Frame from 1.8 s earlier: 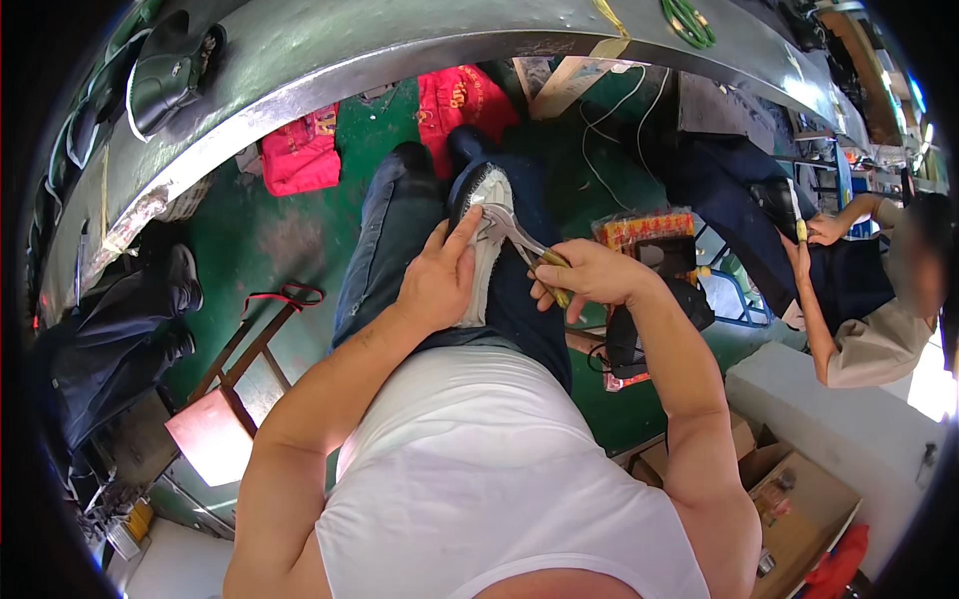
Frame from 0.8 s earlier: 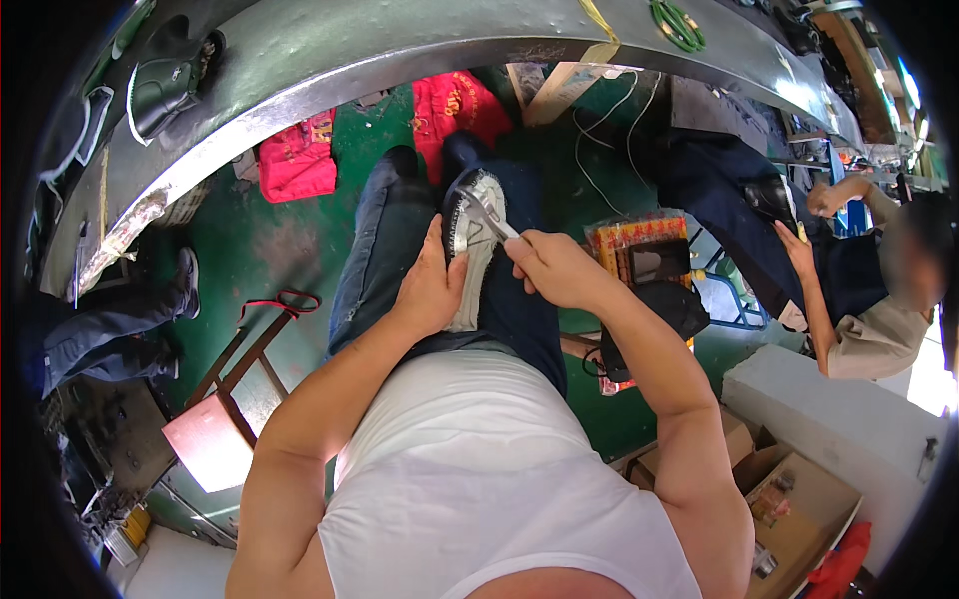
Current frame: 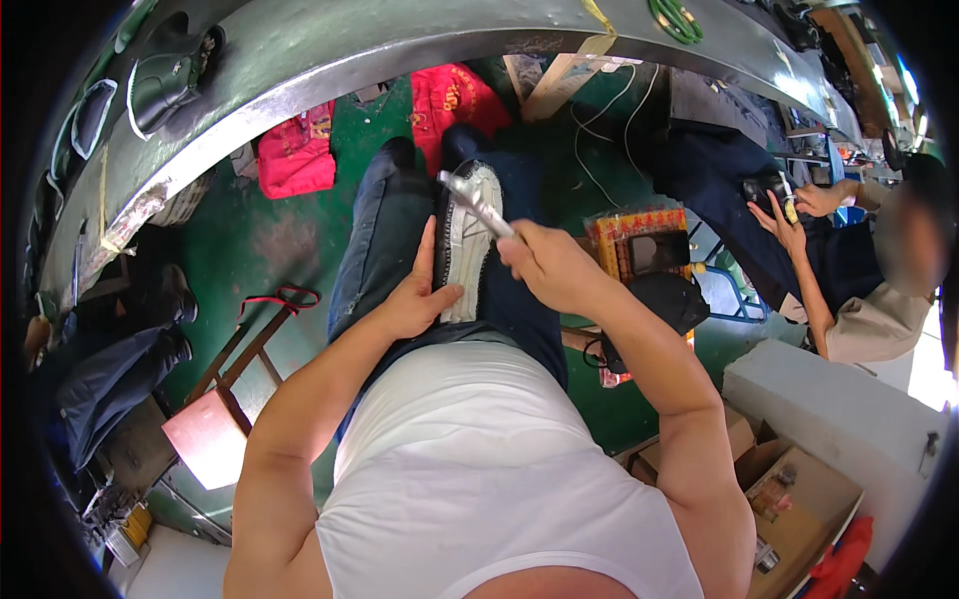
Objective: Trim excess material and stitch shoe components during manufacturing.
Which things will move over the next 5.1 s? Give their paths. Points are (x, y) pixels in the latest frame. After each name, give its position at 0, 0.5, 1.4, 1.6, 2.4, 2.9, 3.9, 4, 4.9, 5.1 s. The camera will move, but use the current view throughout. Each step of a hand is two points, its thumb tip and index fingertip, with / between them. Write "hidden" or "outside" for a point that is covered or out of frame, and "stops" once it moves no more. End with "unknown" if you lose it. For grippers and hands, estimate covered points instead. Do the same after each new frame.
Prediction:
metal lasting pliers with yellowish handles: (482, 211) (523, 231) (513, 217) (514, 216) (527, 221) (510, 213) (480, 264) (474, 241) (467, 230) (463, 233)
black ankle boot with white insole: (466, 240) (421, 219) outside stops
black ankle boot with white insole: (168, 81) (168, 81) (168, 81) (186, 93) (200, 81) (448, 233) (431, 257) stops
left hand: (459, 291)/(427, 216) (406, 183)/(420, 187) outside (177, 36)/(156, 40) (192, 112)/(187, 96) (443, 278)/(401, 252) (424, 214)/(427, 173) (418, 201)/(424, 171) (406, 196)/(415, 181) (423, 183)/(430, 163)
right hand: (497, 247)/(516, 256) (531, 231)/(515, 256) (525, 216)/(505, 245) (524, 216)/(503, 245) (539, 221)/(516, 246) (517, 218)/(505, 242) (480, 275)/(468, 287) (466, 268)/(465, 274) (473, 265)/(475, 255) (479, 266)/(483, 253)

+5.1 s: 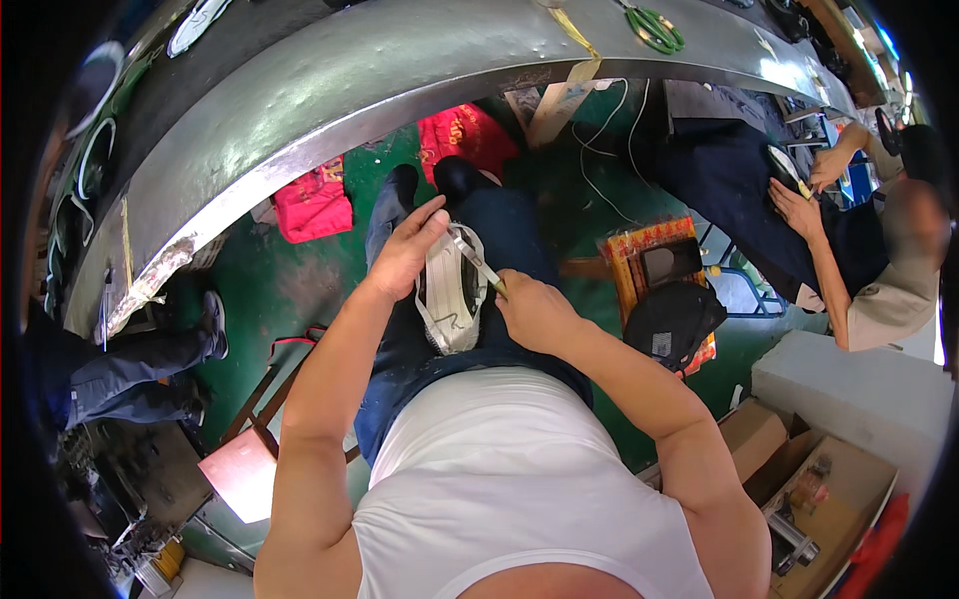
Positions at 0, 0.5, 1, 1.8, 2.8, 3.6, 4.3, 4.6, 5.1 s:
metal lasting pliers with yellowish handles: (481, 265) (479, 227) (537, 260) (543, 262) (529, 266) (525, 298) (527, 283) (532, 289) (538, 293)
black ankle boot with white insole: (451, 286) (454, 283) (466, 265) (476, 257) (486, 279) (494, 275) stops
left hand: (438, 220)/(442, 201) (451, 232)/(450, 209) (461, 325)/(425, 246) (491, 225)/(469, 190) (490, 283)/(470, 247) (471, 299)/(470, 286) (467, 273)/(463, 250) (477, 292)/(462, 251) (497, 297)/(466, 230)
right hand: (499, 295)/(502, 282) (493, 257)/(505, 265) (543, 259)/(528, 278) (545, 291)/(537, 279) (540, 303)/(536, 307) (562, 329)/(551, 299) (565, 322)/(586, 310) (565, 294)/(566, 280) (562, 320)/(550, 283)

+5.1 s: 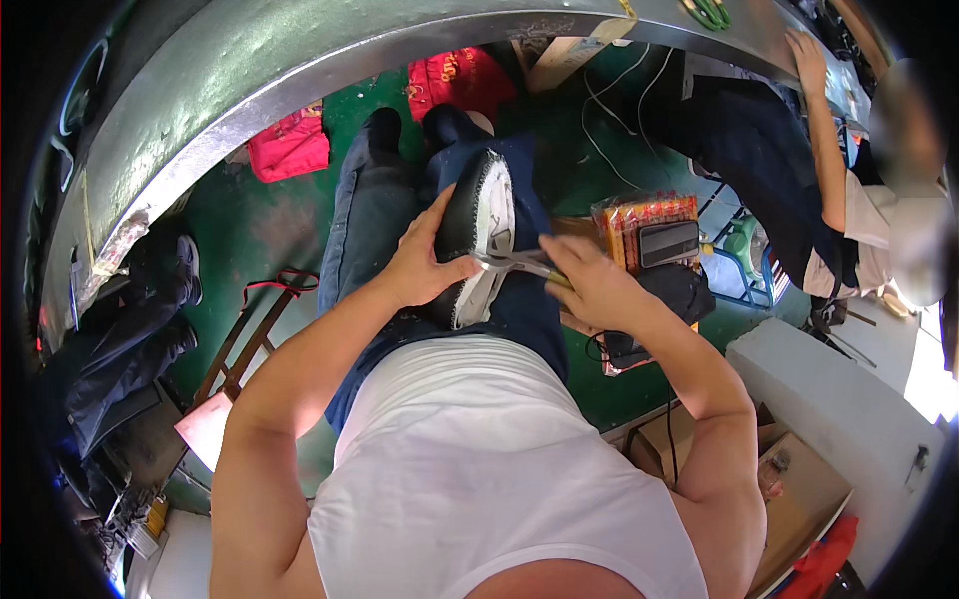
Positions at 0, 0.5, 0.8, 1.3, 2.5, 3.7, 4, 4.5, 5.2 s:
metal lasting pliers with yellowish handles: (524, 265) (501, 241) (533, 244) (517, 197) (529, 260) (516, 251) (498, 268) (490, 256) (471, 256)
black ankle boot with white insole: (477, 240) (481, 232) (481, 233) (478, 233) (465, 228) (456, 240) (433, 240) (462, 234) (446, 223)
left hand: (478, 266)/(451, 187) (470, 249)/(462, 193) (468, 242)/(477, 195) (469, 245)/(476, 196) (465, 195)/(445, 179) (462, 217)/(425, 202) (415, 255)/(432, 215) (460, 284)/(422, 229) (400, 222)/(409, 213)
right hand: (547, 298)/(539, 254) (495, 270)/(505, 283) (540, 259)/(530, 277) (522, 213)/(529, 235) (526, 277)/(524, 288) (520, 286)/(526, 287) (516, 306)/(528, 300) (521, 276)/(513, 235) (496, 281)/(504, 266)

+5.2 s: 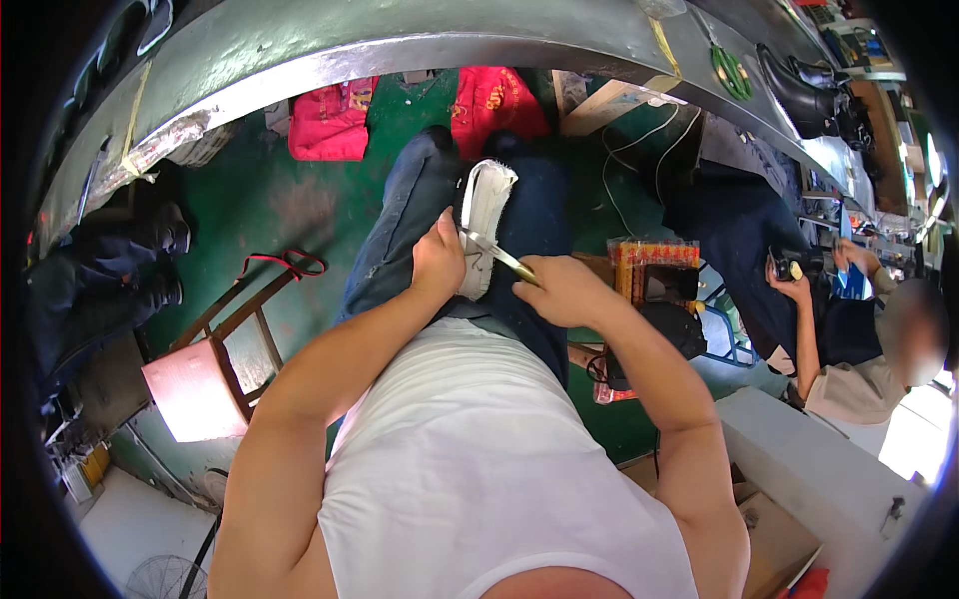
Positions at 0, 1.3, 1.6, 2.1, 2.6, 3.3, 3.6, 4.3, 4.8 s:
metal lasting pliers with yellowish handles: (502, 256) (513, 206) (504, 232) (565, 190) (504, 217) (533, 207) (546, 190) (535, 205) (534, 181)
black ankle boot with white insole: (481, 225) (488, 232) (484, 232) (503, 199) (452, 237) outside outside stops
left hand: (442, 211)/(447, 209) (486, 262)/(486, 214) (472, 245)/(449, 215) (483, 257)/(467, 171) (475, 238)/(474, 220) outside outside outside (182, 82)/(197, 12)
right hand: (522, 282)/(529, 271) (522, 224)/(540, 230) (515, 252)/(536, 259) (547, 199)/(526, 214) (486, 252)/(490, 244) (521, 225)/(518, 235) (534, 208)/(530, 214) (525, 184)/(519, 187) (523, 164)/(519, 177)

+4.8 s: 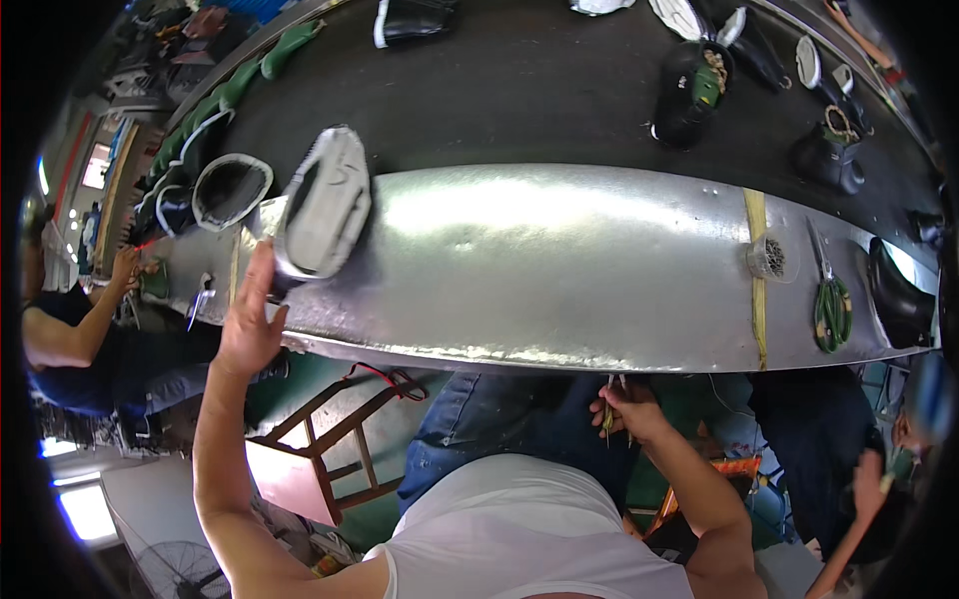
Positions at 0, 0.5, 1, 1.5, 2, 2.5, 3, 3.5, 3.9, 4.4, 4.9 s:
metal lasting pliers with yellowish handles: (613, 404) (609, 419) (614, 433) (619, 459) (588, 526) (636, 532) (664, 476) (650, 538) (656, 521) (632, 493) (641, 483)
black ankle boot with white insole: (319, 210) (329, 237) stops
black ankle boot with white insole: (601, 6) (601, 6) (599, 24) (404, 260) (404, 260) (404, 260) (404, 260) (404, 260) (423, 245) (415, 247) (558, 455)
left hand: (279, 305)/(269, 248) (553, 10)/outside (565, 27)/(535, 23) (371, 359)/(344, 340) (458, 527)/(461, 522) (423, 495)/(425, 498) (440, 407)/(441, 417) (396, 494)/(382, 489) (409, 298)/(358, 255) (422, 232)/(374, 211) (536, 472)/(520, 427)
right hand: (605, 389)/(601, 394) (605, 391)/(597, 389) (614, 411)/(604, 411) (598, 481)/(599, 472) (571, 549)/(583, 536) (612, 547)/(619, 538) (646, 494)/(665, 480) (647, 561)/(658, 550) (634, 547)/(644, 531) (610, 513)/(616, 499) (617, 501)/(624, 483)

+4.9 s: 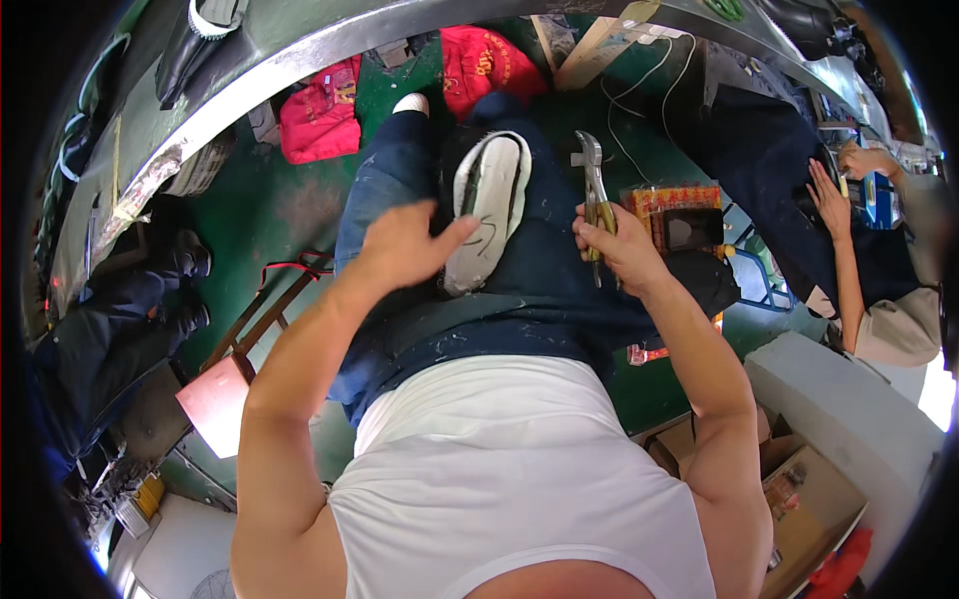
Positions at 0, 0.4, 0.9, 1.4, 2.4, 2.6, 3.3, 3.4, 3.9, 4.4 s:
metal lasting pliers with yellowish handles: (596, 199) (545, 229) (501, 226) (487, 227) (524, 226) (545, 202) (509, 239) (503, 234) (514, 242) (508, 201)
black ankle boot with white insole: (484, 210) (471, 221) (444, 230) (438, 231) (475, 223) (484, 216) (507, 214) (504, 216) (499, 195) (494, 196)
left hand: (464, 229)/(428, 192) (480, 170)/(486, 136) (429, 196)/(425, 144) (420, 207)/(414, 153) (442, 250)/(432, 195) (458, 256)/(462, 182) (489, 259)/(446, 202) (487, 260)/(445, 206) (448, 194)/(447, 185) (464, 209)/(449, 183)
right hand: (579, 228)/(577, 214) (550, 272)/(546, 258) (510, 269)/(498, 267) (500, 251)/(501, 233) (492, 240)/(503, 228) (528, 238)/(528, 225) (566, 270)/(566, 268) (560, 262)/(566, 261) (533, 263)/(533, 244) (550, 223)/(546, 191)

